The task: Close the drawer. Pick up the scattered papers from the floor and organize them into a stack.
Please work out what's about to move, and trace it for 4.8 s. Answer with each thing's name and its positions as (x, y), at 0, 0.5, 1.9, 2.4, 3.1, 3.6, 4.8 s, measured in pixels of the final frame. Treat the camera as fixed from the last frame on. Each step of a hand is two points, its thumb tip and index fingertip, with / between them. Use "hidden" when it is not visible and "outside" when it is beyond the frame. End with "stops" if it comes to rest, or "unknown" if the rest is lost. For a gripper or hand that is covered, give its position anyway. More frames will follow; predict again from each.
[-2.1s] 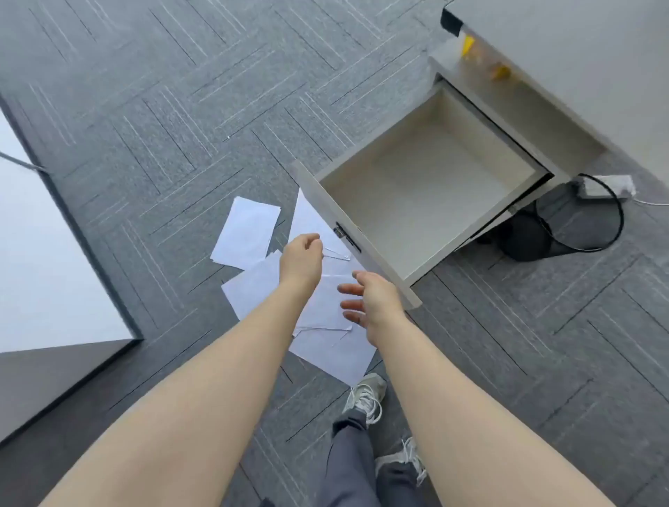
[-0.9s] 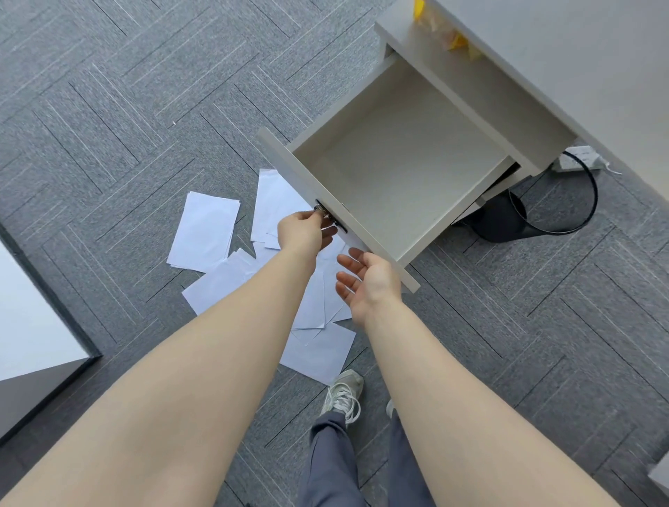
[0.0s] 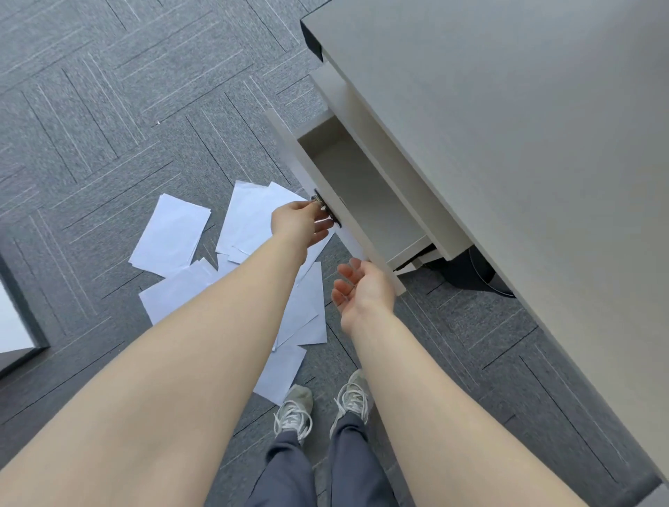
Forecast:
grey cabinet drawer: (350, 199) (362, 191) (376, 175) (371, 177) (371, 177) (371, 177) hidden
small metal key: hidden (344, 182) (361, 171) (361, 171) (362, 170) (362, 170) hidden
left hand: (319, 205)/(320, 206) (344, 186)/(346, 188) (356, 182)/(357, 171) (355, 177)/(350, 174) (357, 167)/(351, 176) (357, 179)/(348, 179) (181, 355)/(192, 352)
right hand: (358, 265)/(347, 262) (386, 245)/(374, 241) (407, 235)/(391, 230) (397, 229)/(383, 225) (398, 228)/(386, 224) (394, 227)/(382, 224) (216, 333)/(213, 329)

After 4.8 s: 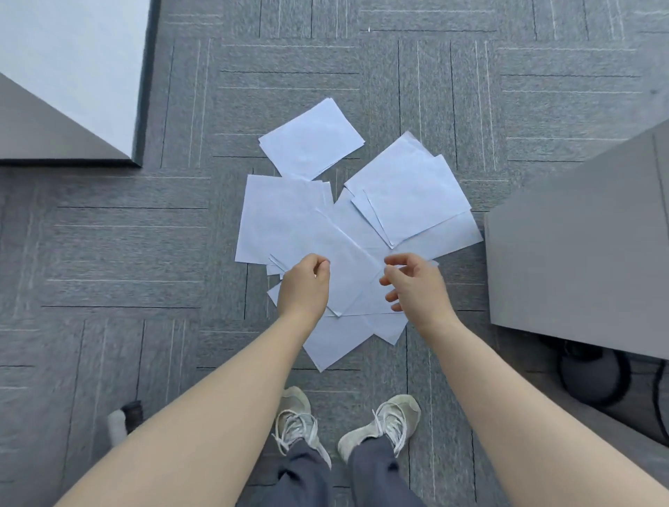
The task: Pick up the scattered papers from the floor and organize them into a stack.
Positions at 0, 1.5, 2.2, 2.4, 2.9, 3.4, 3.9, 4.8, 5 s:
stack of white paper: (329, 259) (326, 265) (287, 274) (281, 270) (281, 282) (282, 283) (290, 282) (308, 285) (312, 283)
white paper sheets: (334, 335) (334, 335) (347, 301) (348, 298) (328, 330) (332, 321) (354, 291) (321, 279) hidden
left hand: (322, 262)/(332, 268) (306, 267)/(303, 267) (264, 280)/(264, 276) (260, 278)/(261, 277) (257, 288)/(258, 284) (257, 289)/(257, 284) (264, 285)/(265, 281) (282, 282)/(287, 278) (285, 280)/(288, 277)
right hand: (391, 267)/(385, 260) (351, 265)/(361, 255) (352, 270)/(363, 259) (351, 275)/(364, 271) (334, 303)/(347, 287) (342, 304)/(344, 304) (371, 262)/(371, 262) (341, 262)/(340, 263) (332, 268)/(329, 269)

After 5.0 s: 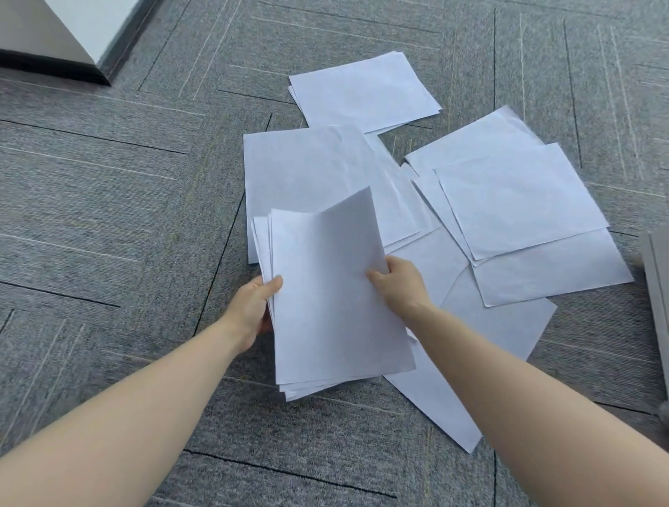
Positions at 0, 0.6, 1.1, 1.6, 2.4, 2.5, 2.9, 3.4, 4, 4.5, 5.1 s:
stack of white paper: (329, 298) (271, 273) (270, 260) (293, 257) (292, 279) (292, 280) (295, 297) (303, 285) (268, 293) (269, 297) (259, 301)
white paper sheets: (319, 172) (321, 174) (308, 158) (341, 180) (345, 157) (351, 145) (344, 165) (302, 274) hidden hidden hidden
white paper sheets: (434, 256) (434, 256) (434, 256) (434, 256) (434, 256) (434, 256) (434, 256) (434, 256) (390, 249) (388, 257) (385, 221)
left hand: (283, 282)/(289, 277) (237, 278)/(233, 268) (237, 266)/(231, 256) (259, 261)/(256, 251) (258, 277)/(256, 267) (258, 281)/(256, 270) (254, 287)/(259, 276) (269, 283)/(266, 280) (224, 298)/(219, 287) (219, 301)/(215, 287) (213, 308)/(206, 300)
right hand: (372, 275)/(366, 277) (353, 226)/(371, 222) (359, 227)/(362, 228) (383, 215)/(424, 201) (411, 189)/(416, 190) (418, 179)/(423, 181) (413, 199)/(417, 195) (358, 306)/(355, 295) (362, 338)/(382, 283) (379, 323)/(375, 283) (381, 263)/(369, 258)

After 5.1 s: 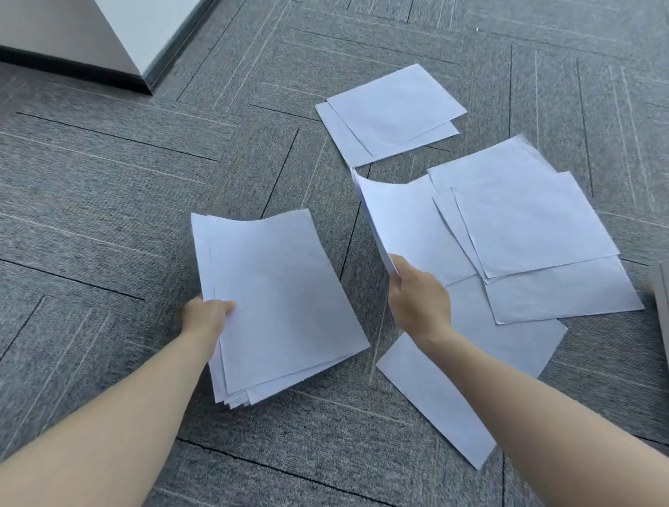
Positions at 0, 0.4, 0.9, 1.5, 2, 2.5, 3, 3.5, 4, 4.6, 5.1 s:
stack of white paper: (277, 303) (297, 329) (299, 303) (331, 291) (377, 290) (381, 291) (380, 292) (380, 292) (366, 325) (365, 292) (356, 283)
white paper sheets: (413, 230) (319, 255) (303, 288) hidden hidden hidden hidden hidden hidden hidden hidden
white paper sheets: (535, 235) (535, 235) (535, 235) (535, 235) (534, 230) (534, 229) (565, 262) (565, 261) (405, 254) (373, 278) hidden
white paper sheet: (470, 366) (470, 366) (470, 366) (470, 366) (470, 366) (470, 366) (470, 366) (470, 366) (470, 366) (470, 366) (489, 353)
left hand: (234, 306)/(227, 298) (253, 304)/(262, 302) (273, 301)/(272, 297) (291, 292)/(293, 283) (345, 290)/(340, 281) (350, 293)/(346, 284) (349, 293)/(345, 286) (350, 294)/(345, 287) (332, 275)/(342, 286) (327, 300)/(327, 285) (323, 292)/(321, 275)
right hand: (399, 273)/(388, 268) (360, 322)/(334, 305) (357, 350)/(320, 337) (460, 275)/(461, 263) (484, 265)/(492, 253) (496, 261)/(488, 264) (498, 297)/(501, 292) (520, 291)/(509, 283) (431, 337)/(411, 308) (440, 334)/(445, 312) (493, 349)/(564, 347)

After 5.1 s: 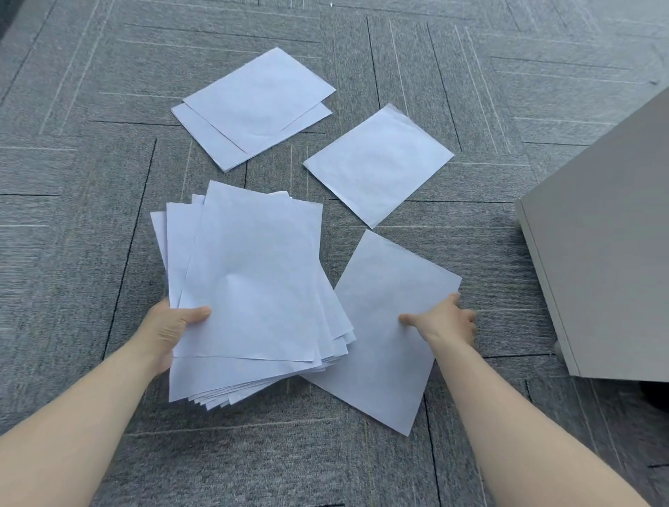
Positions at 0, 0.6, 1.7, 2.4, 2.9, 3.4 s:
stack of white paper: (251, 293) (266, 290) (218, 166) (244, 176) (250, 177) (256, 180)
white paper sheet: (382, 329) (385, 330) (354, 99) (359, 157) (363, 156) (363, 161)
white paper sheet: (378, 164) (378, 164) (378, 164) (378, 164) (420, 176) (419, 180)
left hand: (212, 314)/(209, 295) (227, 310)/(225, 293) (156, 181)/(156, 175) (208, 186)/(206, 178) (215, 185)/(211, 179) (221, 188)/(217, 183)
right hand: (399, 318)/(459, 296) (419, 311)/(464, 295) (427, 103)/(424, 116) (398, 163)/(423, 177) (397, 164)/(428, 177) (403, 161)/(419, 179)

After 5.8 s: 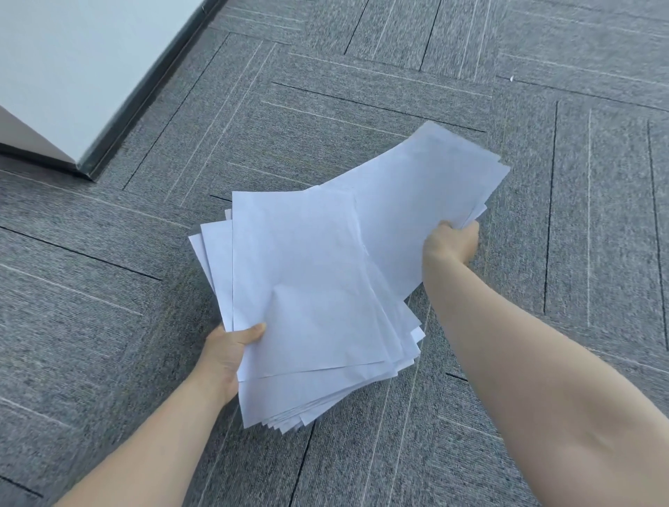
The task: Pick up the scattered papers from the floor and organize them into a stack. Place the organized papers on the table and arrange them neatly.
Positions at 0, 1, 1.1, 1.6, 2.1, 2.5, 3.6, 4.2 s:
stack of white paper: (305, 303) (278, 365) (277, 377) (287, 382) (317, 377) (326, 361) hidden hidden
white paper sheet: (402, 225) (424, 251) (405, 283) (356, 362) (323, 377) hidden hidden hidden
white paper sheet: (439, 178) (431, 200) (404, 238) (348, 325) hidden hidden hidden hidden
thin pile of white sheets: (408, 193) (417, 187) (389, 235) (329, 321) hidden hidden hidden hidden
left hand: (268, 329)/(264, 315) (232, 375)/(235, 354) (237, 383)/(244, 362) (231, 349)/(249, 358) (274, 382)/(270, 367) (280, 380)/(278, 352) unknown
right hand: (450, 230)/(454, 222) (487, 192)/(485, 174) (461, 222)/(455, 204) (395, 305)/(393, 292) (364, 326)/(369, 331) (383, 319)/(386, 320) unknown

